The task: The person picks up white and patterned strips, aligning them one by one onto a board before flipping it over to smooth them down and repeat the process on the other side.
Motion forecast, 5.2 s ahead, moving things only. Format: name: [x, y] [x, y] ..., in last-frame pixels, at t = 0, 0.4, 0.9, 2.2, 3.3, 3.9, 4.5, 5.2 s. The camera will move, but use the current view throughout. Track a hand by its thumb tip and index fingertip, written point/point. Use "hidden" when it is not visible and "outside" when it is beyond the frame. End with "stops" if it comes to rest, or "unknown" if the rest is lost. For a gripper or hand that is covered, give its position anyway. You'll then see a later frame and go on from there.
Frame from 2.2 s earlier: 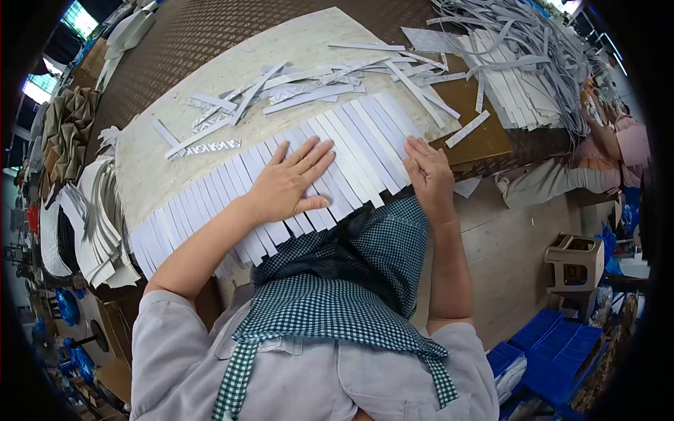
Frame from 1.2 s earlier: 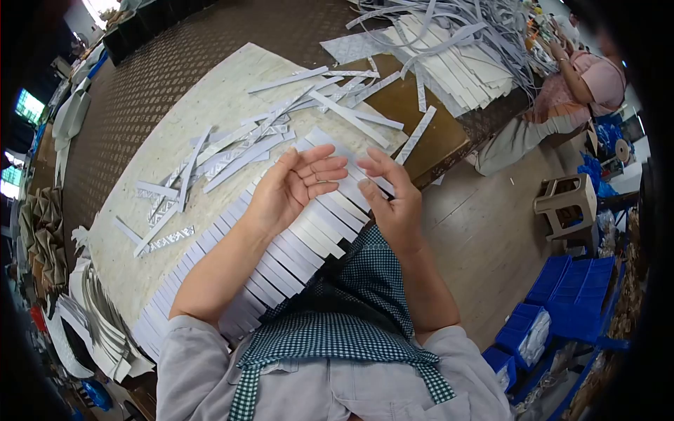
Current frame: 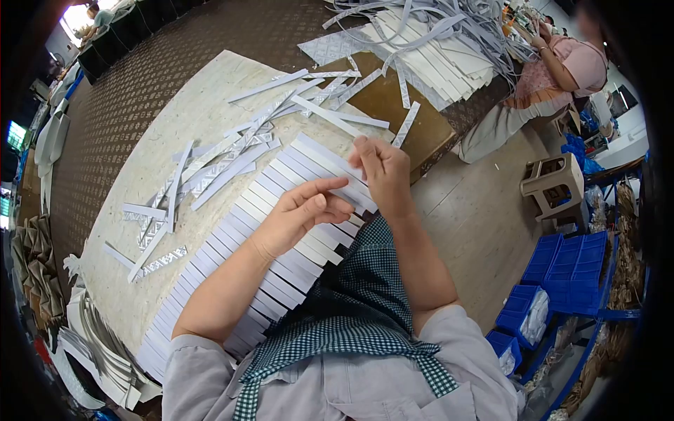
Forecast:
white strip: [332, 119] [331, 122] [324, 124] [343, 154] [352, 159] stops
pale lavender strip: [358, 119] [358, 119] [358, 119] [358, 119] [350, 113] [353, 131] [351, 149] [358, 160]
left hand: [321, 195]/[344, 183] [302, 176]/[320, 172] [277, 119]/[275, 105] [310, 131]/[305, 129] [307, 116]/[314, 107] [311, 108]/[310, 105] [312, 121]/[309, 121] [326, 131]/[337, 125]
right hand: [354, 143]/[355, 158] [362, 141]/[367, 134] [355, 150]/[361, 144] [378, 173]/[380, 172] [380, 126]/[380, 119] [393, 146]/[394, 146] [390, 163]/[390, 164] [386, 168]/[388, 167]

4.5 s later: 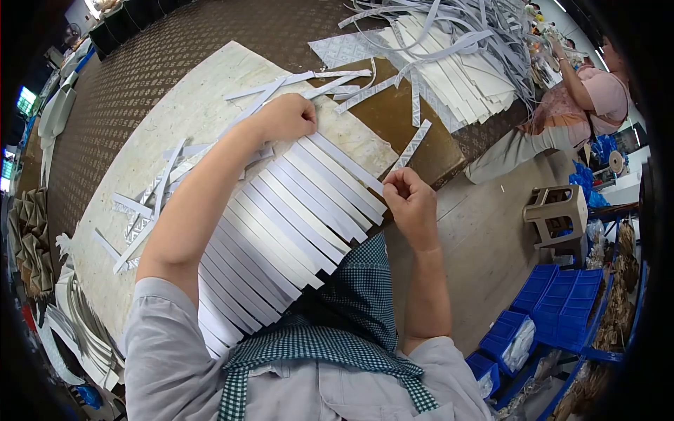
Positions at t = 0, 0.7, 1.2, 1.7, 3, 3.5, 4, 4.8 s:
pale lavender strip: [349, 163] [356, 177] stops
silver patterned strip: [411, 148] [411, 148] [399, 167] [388, 146] [353, 153] [355, 158] [355, 161] [361, 167]
left hand: [310, 129]/[307, 129] [322, 143]/[336, 137] [320, 178]/[343, 158] [359, 127]/[365, 131] [321, 127]/[318, 125] [320, 126]/[322, 123] [319, 137]/[332, 135] [330, 182]/[335, 153]
right hand: [388, 186]/[388, 187] [382, 192]/[385, 190] [421, 155]/[413, 147] [411, 156]/[416, 153] [386, 176]/[388, 175] [383, 179]/[387, 178] [384, 180]/[388, 176] [364, 113]/[355, 100]

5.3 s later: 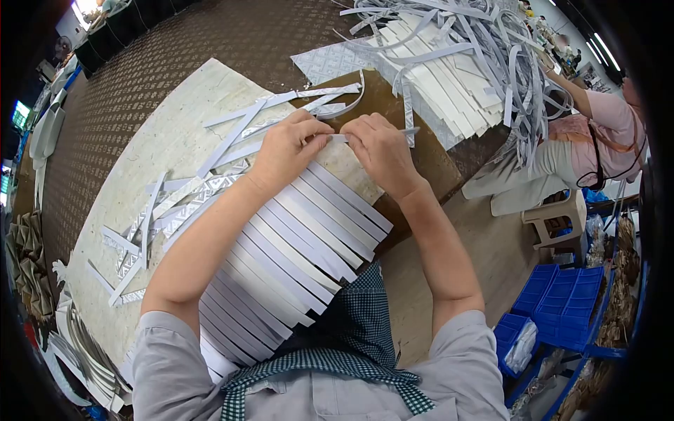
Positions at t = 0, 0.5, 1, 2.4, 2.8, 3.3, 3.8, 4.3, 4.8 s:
silver patterned strip: [342, 138] [349, 168] [346, 175] [357, 189] stops
silver patterned strip: [409, 116] [409, 116] [409, 116] [420, 126] [427, 140] [460, 164] [459, 168] [402, 167] [366, 164]
left hand: [326, 141]/[329, 128] [312, 144]/[308, 145] [309, 144]/[308, 145] [309, 169]/[330, 153] [311, 163]/[322, 143] [310, 163]/[317, 143] [302, 156]/[305, 132] [343, 133]/[347, 123] [322, 124]/[319, 125]
right hand: [348, 138]/[347, 135] [386, 186]/[387, 182] [376, 194]/[379, 192] [432, 150]/[430, 149] [431, 173]/[429, 170] [454, 182]/[446, 181] [455, 181]/[445, 181] [436, 194]/[431, 191] [406, 188]/[407, 186]

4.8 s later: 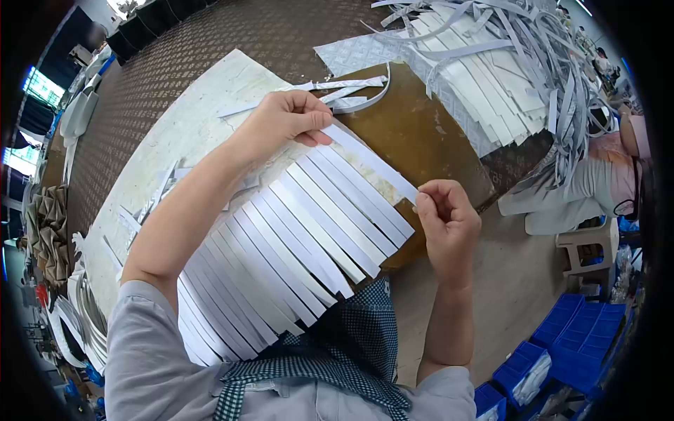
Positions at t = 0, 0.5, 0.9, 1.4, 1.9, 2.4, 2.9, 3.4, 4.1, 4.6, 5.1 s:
silver patterned strip: [373, 161] [374, 175] [376, 179] [380, 189] [377, 181] [377, 181] [377, 181] [377, 181] [377, 181] hidden hidden
curled pale lavender strip: [379, 95] [379, 95] [379, 95] [379, 95] [365, 109] [385, 139] [370, 151] [378, 165] [389, 179] hidden hidden
long lavender patterned strip: [348, 84] [348, 84] [348, 84] [348, 84] [348, 84] [348, 84] [348, 84] [348, 84] [348, 84] [348, 84] [305, 87]
left hand: [329, 114]/[328, 116] [332, 136]/[331, 137] [329, 137]/[331, 135] [328, 181]/[369, 175] [314, 137]/[332, 108] [344, 119]/[343, 122] [341, 122]/[332, 124] [341, 131]/[334, 128] [335, 173]/[374, 163] [358, 210]/[369, 167] [356, 213]/[365, 194]
right hand: [422, 195]/[424, 193] [420, 205]/[420, 202] [418, 210]/[418, 206] [417, 202]/[418, 201] [374, 107]/[372, 103] [413, 153]/[416, 148] [405, 169]/[410, 165] [410, 189]/[413, 190] [413, 189]/[415, 190] [397, 199]/[398, 181] [345, 107]/[345, 96]

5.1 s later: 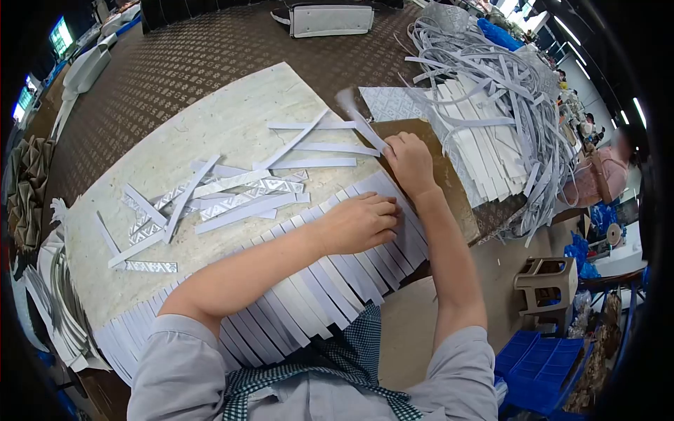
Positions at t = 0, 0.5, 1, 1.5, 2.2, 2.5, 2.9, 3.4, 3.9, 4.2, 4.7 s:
large off-white board: [253, 195] [253, 195] [208, 222] [211, 226] [268, 172] [229, 176] [213, 190] [217, 177] [218, 180] [222, 199] [316, 216]
long lavender patterned strip: [366, 128] [341, 151] [256, 323] stops
left hand: [389, 238]/[397, 225] [309, 302]/[325, 290] [112, 343]/[96, 329] [99, 358]/[99, 350] [62, 181]/[74, 182] [82, 309]/[88, 304] [210, 368]/[219, 355] [192, 353]/[211, 346] [171, 356]/[171, 339] [143, 361]/[142, 343] [163, 327]/[162, 310]
right hand: [384, 151]/[386, 141] [312, 175]/[313, 165] [381, 171]/[381, 155] [415, 188]/[418, 183] [382, 279]/[373, 265] [249, 307]/[235, 298] [201, 373]/[193, 363] [347, 166]/[356, 148] [339, 168]/[352, 161] [356, 259]/[359, 250] [423, 348]/[434, 337]

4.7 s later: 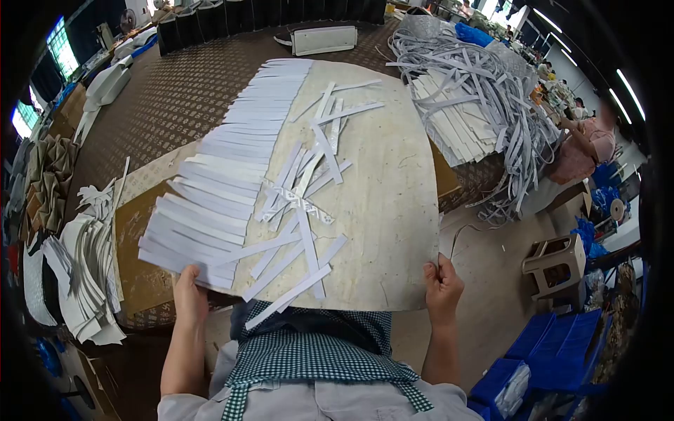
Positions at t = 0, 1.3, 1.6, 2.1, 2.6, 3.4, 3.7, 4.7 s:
large off-white board: [326, 184] [314, 182] [314, 182] [314, 182] [314, 182] [314, 182] [314, 182] [291, 182]
long lavender patterned strip: [290, 296] [290, 296] [290, 296] [290, 296] [290, 296] [265, 258] [260, 259] [233, 217]
left hand: [195, 268]/[195, 255] [232, 170]/[220, 145] [243, 124]/[227, 97] [252, 127]/[241, 110] [210, 186]/[206, 164] [227, 272]/[218, 250] [221, 274]/[211, 253] [186, 243]/[185, 238]
right hand: [427, 264]/[435, 257] [242, 149]/[250, 115] [358, 180]/[362, 167] [401, 228]/[398, 220] [394, 228]/[388, 217] [286, 255]/[277, 239] [400, 243]/[409, 236] [362, 253]/[361, 264]

